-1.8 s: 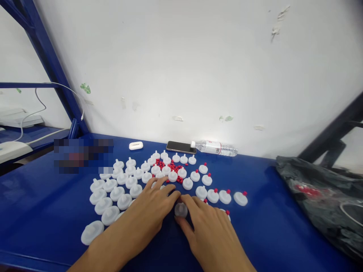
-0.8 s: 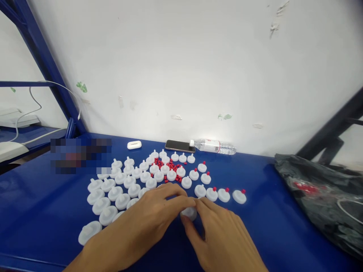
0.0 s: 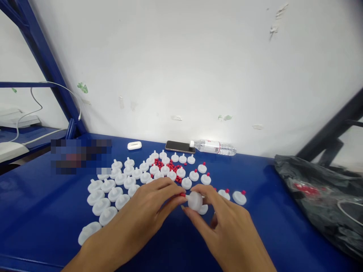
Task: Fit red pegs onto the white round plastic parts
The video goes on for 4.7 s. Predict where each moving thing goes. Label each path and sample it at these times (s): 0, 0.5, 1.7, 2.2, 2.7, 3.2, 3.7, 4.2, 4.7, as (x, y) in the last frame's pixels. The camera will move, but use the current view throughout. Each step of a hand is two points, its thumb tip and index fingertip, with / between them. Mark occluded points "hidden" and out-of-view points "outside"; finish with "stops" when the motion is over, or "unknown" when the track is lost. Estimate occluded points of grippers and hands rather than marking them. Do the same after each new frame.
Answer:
white round plastic part: (195, 201) (192, 206) (199, 202) (203, 200) (207, 199) stops
white round plastic part: (187, 184) (187, 184) (187, 184) (187, 184) (182, 190) (180, 212) (181, 217) (186, 214) (190, 203)
small red peg: (183, 195) hidden (200, 197) (205, 195) (210, 194) stops
left hand: (182, 197)/(188, 197) (170, 199)/(176, 216) (176, 200)/(174, 209) (169, 190)/(168, 200) (167, 199)/(178, 191) (164, 191)/(172, 188) (163, 192)/(171, 195) (162, 193)/(173, 195) (183, 197)/(191, 196)
right hand: (189, 204)/(193, 192) (186, 216)/(189, 191) (197, 205)/(194, 191) (188, 204)/(182, 182) (198, 213)/(181, 191) (189, 214)/(176, 199) (182, 222)/(175, 206) (186, 219)/(177, 196) (190, 203)/(185, 177)

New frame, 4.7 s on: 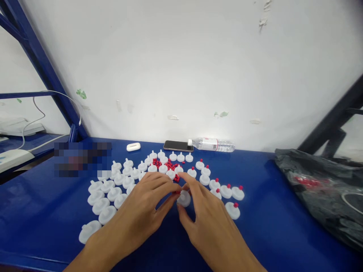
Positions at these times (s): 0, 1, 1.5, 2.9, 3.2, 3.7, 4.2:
white round plastic part: (184, 199) (185, 193) (185, 199) (193, 195) stops
white round plastic part: hidden hidden hidden hidden hidden (148, 214) (189, 205)
small red peg: (179, 192) (174, 187) hidden (194, 190) stops
left hand: (176, 193)/(184, 193) (176, 187)/(178, 187) (163, 194)/(167, 206) (168, 191)/(169, 197) (160, 182)/(163, 187) (152, 188)/(155, 195) (167, 191)/(174, 195)
right hand: (185, 200)/(179, 174) (180, 200)/(179, 180) (180, 207)/(176, 185) (192, 196)/(189, 181) (178, 207)/(173, 192) (173, 213)/(170, 188) (188, 207)/(187, 201)

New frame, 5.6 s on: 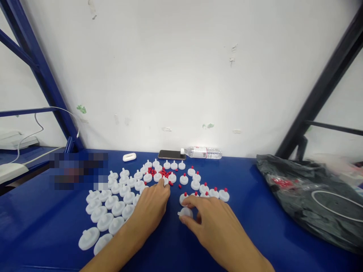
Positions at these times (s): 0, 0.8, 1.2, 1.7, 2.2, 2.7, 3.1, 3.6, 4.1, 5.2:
white round plastic part: (186, 215) (185, 206) (183, 200) (181, 197) (180, 200) (173, 205) hidden hidden hidden hidden
left hand: (163, 191)/(166, 193) (178, 203)/(181, 202) (173, 198)/(177, 199) (172, 196)/(177, 202) (164, 198)/(177, 202) (161, 204)/(177, 202) (159, 199)/(172, 195) (166, 196)/(177, 193) (167, 192)/(178, 188) (165, 201)/(168, 205)
right hand: (185, 215)/(181, 206) (183, 205)/(183, 206) (183, 210)/(177, 192) (181, 205)/(175, 188) (185, 205)/(170, 187) (190, 199)/(186, 202) (173, 223)/(162, 222) (193, 205)/(188, 204) (193, 199)/(188, 200) (174, 221)/(171, 198)

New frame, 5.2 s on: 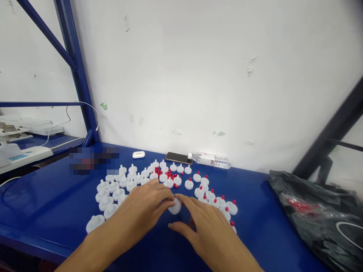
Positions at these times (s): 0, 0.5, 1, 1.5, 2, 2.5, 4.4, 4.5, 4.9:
white round plastic part: (175, 206) (191, 206) (188, 210) (182, 212) (183, 211) (187, 200) (186, 208) stops
white round plastic part: hidden hidden hidden hidden hidden hidden (135, 219) (138, 220) (183, 204)
small red peg: hidden hidden (177, 188) (177, 194) (177, 202) (176, 199) (186, 201) stops
left hand: (169, 200)/(171, 206) (168, 188)/(168, 190) (174, 192)/(175, 194) (180, 197)/(179, 202) (180, 197)/(181, 198) (180, 196)/(178, 197) (134, 209)/(134, 214) (137, 211)/(137, 219) (180, 199)/(180, 204)
right hand: (175, 222)/(175, 199) (187, 208)/(191, 207) (185, 214)/(188, 213) (179, 217)/(179, 214) (178, 217)/(181, 215) (181, 207)/(183, 193) (193, 193)/(199, 218) (190, 197)/(194, 218) (182, 209)/(180, 196)

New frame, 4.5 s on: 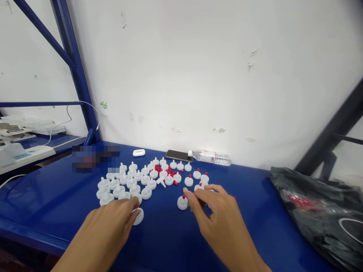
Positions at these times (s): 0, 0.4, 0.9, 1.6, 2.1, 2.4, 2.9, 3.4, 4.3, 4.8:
white round plastic part: (137, 216) (180, 200) (195, 189) (195, 190) (190, 197) (187, 198) (187, 197) (188, 197) (171, 200) (172, 207)
left hand: (136, 207)/(136, 215) (178, 195)/(178, 200) (172, 185)/(174, 185) (171, 183)/(175, 183) (179, 174)/(181, 171) (182, 179)/(182, 180) (182, 189)/(182, 189) (175, 194)/(181, 196) (168, 194)/(166, 200) (125, 211)/(127, 202)
right hand: (187, 193)/(191, 214) (179, 205)/(178, 192) (192, 189)/(196, 182) (189, 191)/(194, 182) (185, 196)/(189, 194) (181, 198)/(187, 199) (179, 201)/(186, 196) (181, 206)/(188, 196) (195, 187)/(191, 191) (193, 189)/(191, 192)

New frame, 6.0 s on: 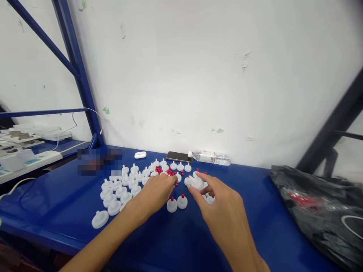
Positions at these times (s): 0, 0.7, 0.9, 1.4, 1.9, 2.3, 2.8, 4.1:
white round plastic part: (196, 184) (191, 192) (188, 193) (188, 190) (187, 191) (185, 194) (182, 200) (205, 220)
small red peg: hidden hidden hidden (180, 189) (175, 189) (173, 192) (171, 197) (207, 215)
left hand: (172, 184)/(174, 187) (176, 179)/(176, 178) (181, 182)/(181, 180) (181, 187)/(181, 188) (175, 188)/(179, 195) (173, 190)/(173, 206) (170, 195)/(170, 213) (173, 192)/(177, 183)
right hand: (193, 187)/(195, 174) (186, 198)/(187, 183) (184, 198)/(186, 184) (185, 196)/(184, 181) (184, 195)/(181, 181) (181, 199)/(179, 184) (178, 206)/(175, 186) (202, 185)/(195, 183)

